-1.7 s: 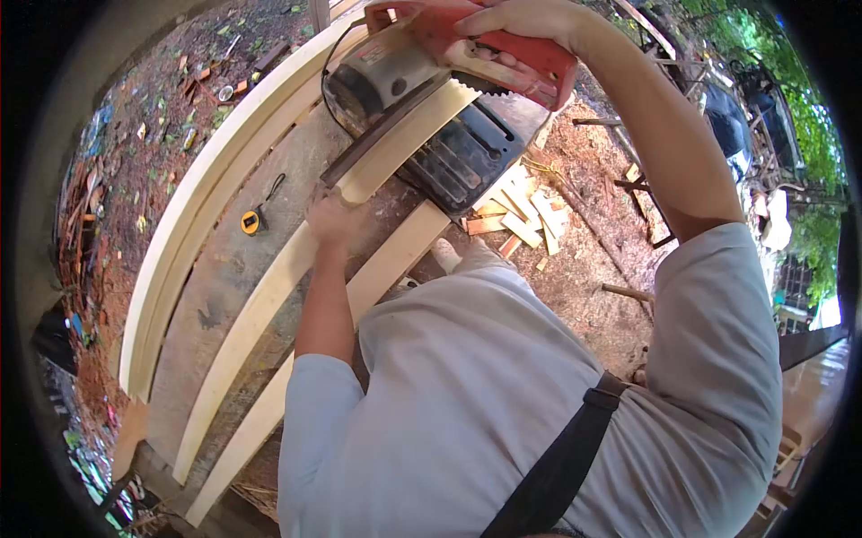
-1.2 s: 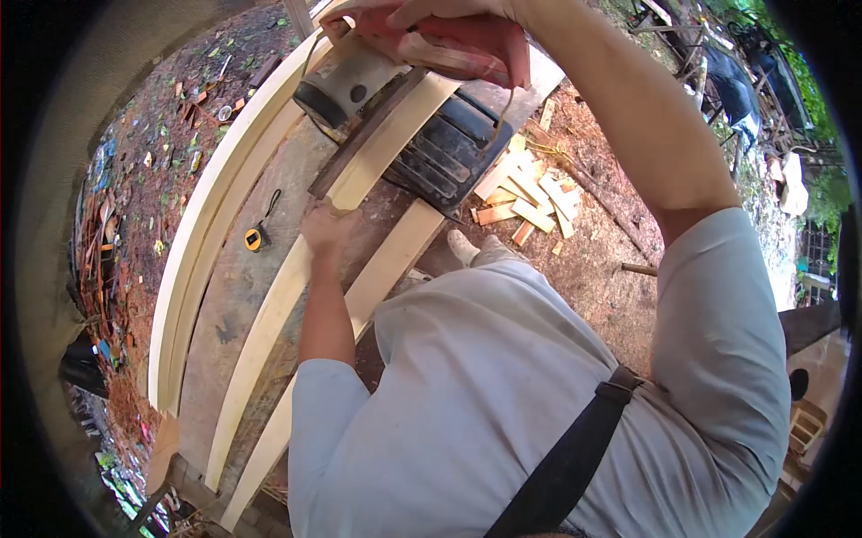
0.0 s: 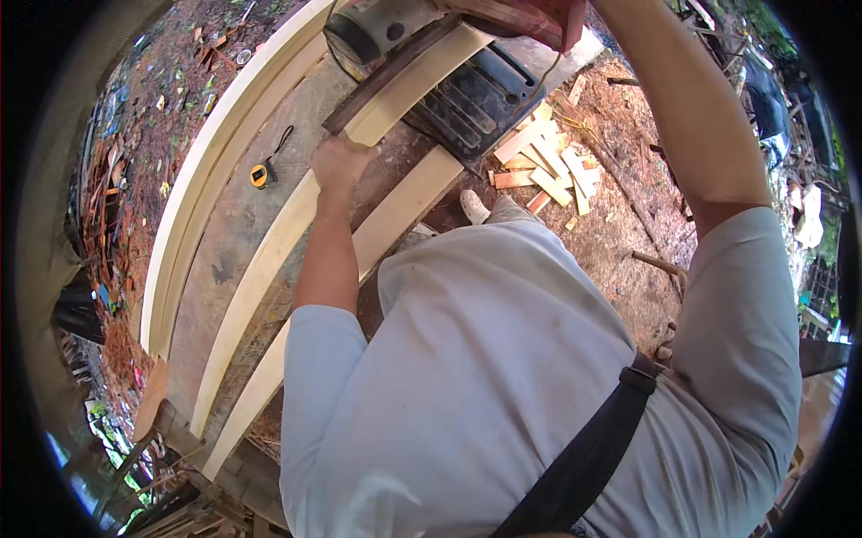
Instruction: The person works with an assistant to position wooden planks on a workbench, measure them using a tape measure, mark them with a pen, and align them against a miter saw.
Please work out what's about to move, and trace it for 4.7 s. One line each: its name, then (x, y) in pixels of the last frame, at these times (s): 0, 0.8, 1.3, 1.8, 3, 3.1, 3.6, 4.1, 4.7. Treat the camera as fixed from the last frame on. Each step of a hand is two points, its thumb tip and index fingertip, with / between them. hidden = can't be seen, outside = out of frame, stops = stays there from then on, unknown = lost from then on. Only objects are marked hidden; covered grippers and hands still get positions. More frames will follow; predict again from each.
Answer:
long pale wooden plank: (283, 236) (282, 240) (282, 245) (260, 242) (260, 242) (260, 242) (260, 242) (260, 242) (241, 309)
red miter saw: (452, 5) (454, 6) outside outside outside outside hidden hidden hidden
white pen: hidden hidden hidden hidden hidden hidden hidden (224, 310) (230, 348)

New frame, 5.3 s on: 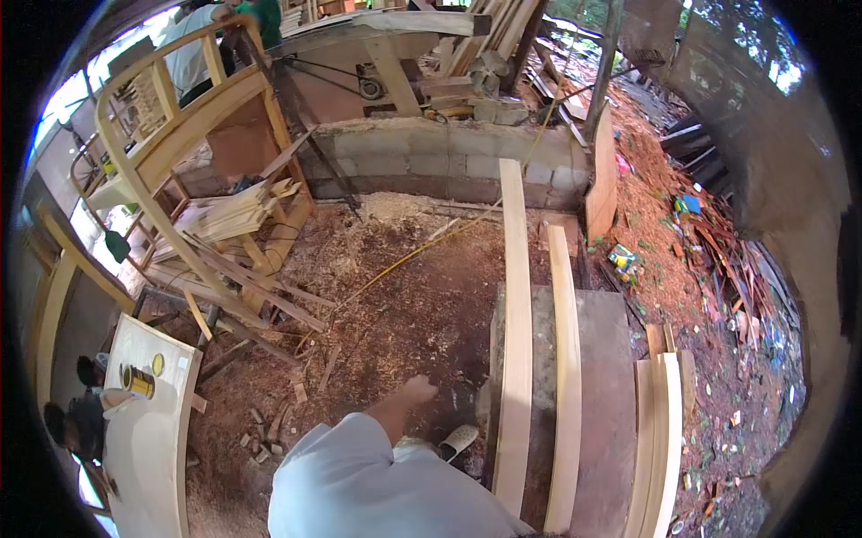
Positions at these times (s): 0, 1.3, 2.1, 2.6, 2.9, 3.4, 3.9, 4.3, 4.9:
long pale wooden plank: (567, 403) (563, 375) (574, 414) (566, 398) (570, 394) (591, 375) (610, 338) (614, 329) (599, 372)
white pen: hidden hidden hidden hidden hidden (606, 515) outside outside outside
left hand: (428, 396)/(425, 394) (431, 439)/(426, 435) (576, 474)/(565, 471) (567, 447)/(558, 447) (574, 434)/(567, 432) (601, 430)/(610, 429) (615, 424)/(635, 395) (619, 422)/(636, 386) (606, 446)/(617, 432)
right hand: (568, 509)/(568, 508) (544, 528)/(570, 516) outside outside outside (604, 498)/(593, 490) outside/(566, 537) outside outside

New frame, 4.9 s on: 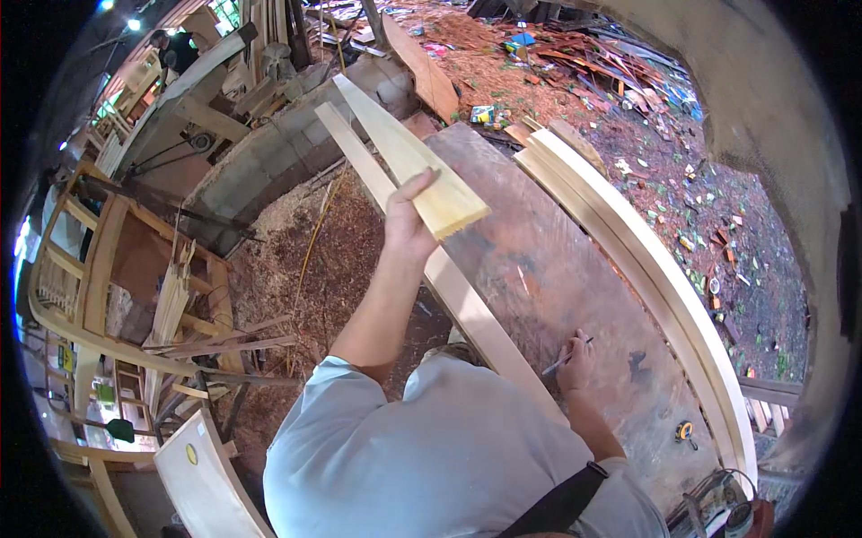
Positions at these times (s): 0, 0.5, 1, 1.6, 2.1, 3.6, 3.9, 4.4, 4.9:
long pale wooden plank: (396, 144) (410, 185) (401, 159) (401, 159) (414, 163) (513, 229) (541, 198) (586, 233) (586, 206)
white pen: (560, 362) (558, 364) (560, 362) (497, 273) (506, 284) hidden hidden (583, 309) (582, 317)
left hand: (423, 170)/(439, 163) (498, 274)/(509, 275) (471, 277)/(471, 286) (382, 394)/(381, 387) (374, 270)/(379, 272) (405, 140)/(406, 142) (420, 120)/(424, 122) (519, 157)/(525, 161) (581, 185)/(582, 190)
right hand: (567, 347)/(572, 342) (568, 347)/(571, 341) (567, 351)/(572, 344) (493, 265)/(509, 246) (509, 281)/(524, 262) (565, 287)/(578, 297) (634, 299)/(630, 297) (590, 304)/(606, 310) (589, 308)/(601, 315)

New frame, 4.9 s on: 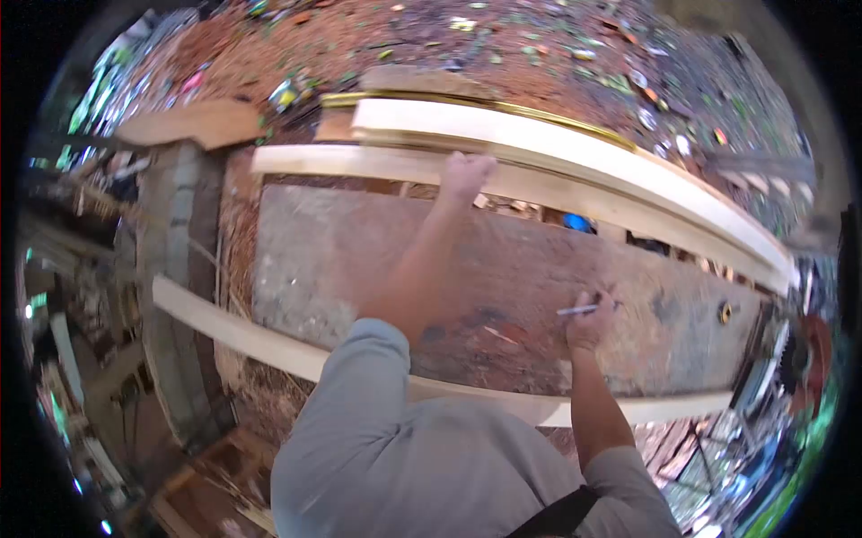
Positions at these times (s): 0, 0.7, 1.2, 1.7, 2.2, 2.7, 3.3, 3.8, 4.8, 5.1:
long pale wooden plank: (505, 182) (461, 171) (466, 182) (550, 196) (572, 198) (573, 188) (646, 186) stops
long pale wooden plank: (471, 398) (471, 398) (471, 398) (471, 398) (471, 398) (471, 398) (531, 387) (584, 389) (662, 338) (660, 333)
white pen: (582, 309) (585, 311) (586, 313) (572, 312) (578, 308) (576, 306) hidden hidden (699, 389) (706, 387)
left hand: (478, 158)/(483, 161) (283, 158)/(277, 166) (270, 154)/(265, 167) (366, 154)/(346, 155) (396, 174)/(365, 145) (397, 177)/(387, 162) (508, 422)/(526, 398) (510, 424)/(523, 403) (609, 361)/(619, 343) (608, 354)/(616, 329)
right hand: (583, 296)/(599, 291) (585, 295)/(599, 291) (588, 295)/(601, 291) (585, 297)/(600, 292) (584, 297)/(600, 293) (584, 296)/(601, 293) (600, 369)/(613, 357) (618, 434)/(639, 417) (711, 386)/(723, 370) (713, 386)/(723, 369)

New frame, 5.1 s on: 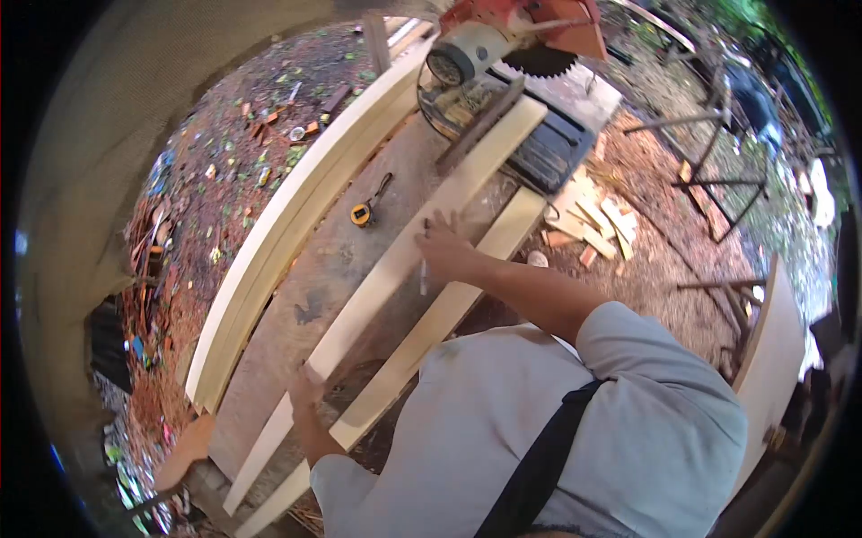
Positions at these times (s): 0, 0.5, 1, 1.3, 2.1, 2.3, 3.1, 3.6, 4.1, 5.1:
long pale wooden plank: (366, 299) (400, 260) (385, 274) (389, 269) (397, 262) (397, 261) (393, 266) (399, 258) (401, 253) (403, 250)
red miter saw: (509, 34) (509, 34) (509, 34) (509, 34) (512, 26) (512, 29) (517, 40) (517, 42) (519, 38) (524, 56)
white pen: (424, 273) (499, 197) (493, 198) (493, 196) (495, 12) outside outside outside outside (557, 15)
left hand: (324, 376)/(309, 359) (373, 314)/(342, 302) (376, 315)/(346, 303) (378, 313)/(350, 303) (480, 185)/(456, 194) (477, 185)/(456, 191) (470, 200)/(444, 198) (473, 194)/(450, 195) (477, 187)/(452, 190) (477, 186)/(453, 190)
right hand: (434, 259)/(422, 233) (493, 192)/(480, 166) (489, 189)/(475, 175) (487, 195)/(476, 175) outside (513, 2)/(511, 6) (526, 15)/(537, 30) (525, 13)/(534, 28) (527, 14)/(544, 31) (547, 39)/(554, 54)

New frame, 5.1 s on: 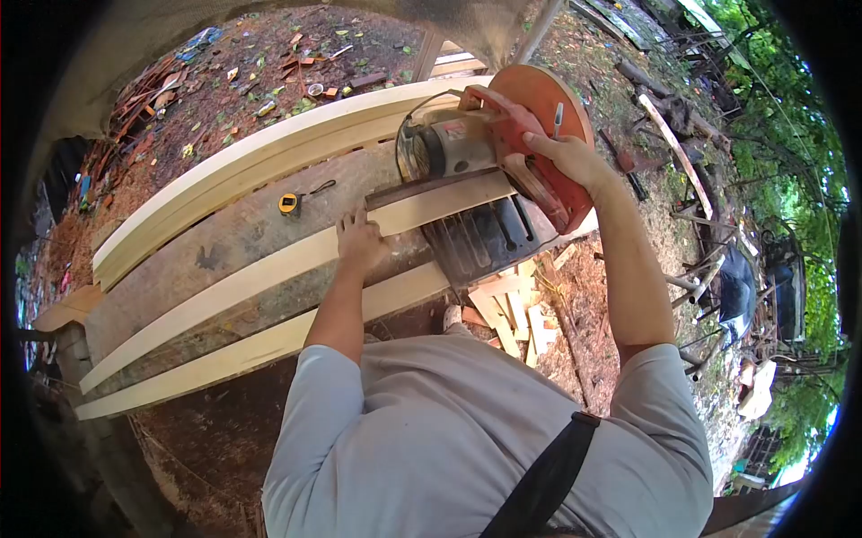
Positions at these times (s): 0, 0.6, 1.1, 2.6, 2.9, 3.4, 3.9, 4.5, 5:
long pale wooden plank: (296, 258) (299, 262) (331, 275) (241, 310) (285, 311) (313, 401) (285, 416) (152, 356) (457, 360)
red miter saw: (515, 143) (514, 137) (511, 74) stops
white pen: (558, 120) (574, 181) (716, 211) hidden hidden (414, 407) hidden hidden hidden
left hand: (393, 238)/(373, 229) (386, 248)/(364, 237) (394, 252)/(371, 247) (304, 277)/(306, 276) (303, 309)/(309, 307) (192, 397)/(196, 391) (160, 432)/(166, 405) (172, 381)/(171, 349) (396, 401)/(377, 408)
right hand: (526, 138)/(531, 156) (552, 161)/(549, 159) (713, 177)/(702, 170) (515, 325)/(523, 325) (390, 340)/(389, 311) (407, 403)/(410, 380) (488, 377)/(492, 363) (607, 338)/(601, 342) (766, 290)/(753, 275)

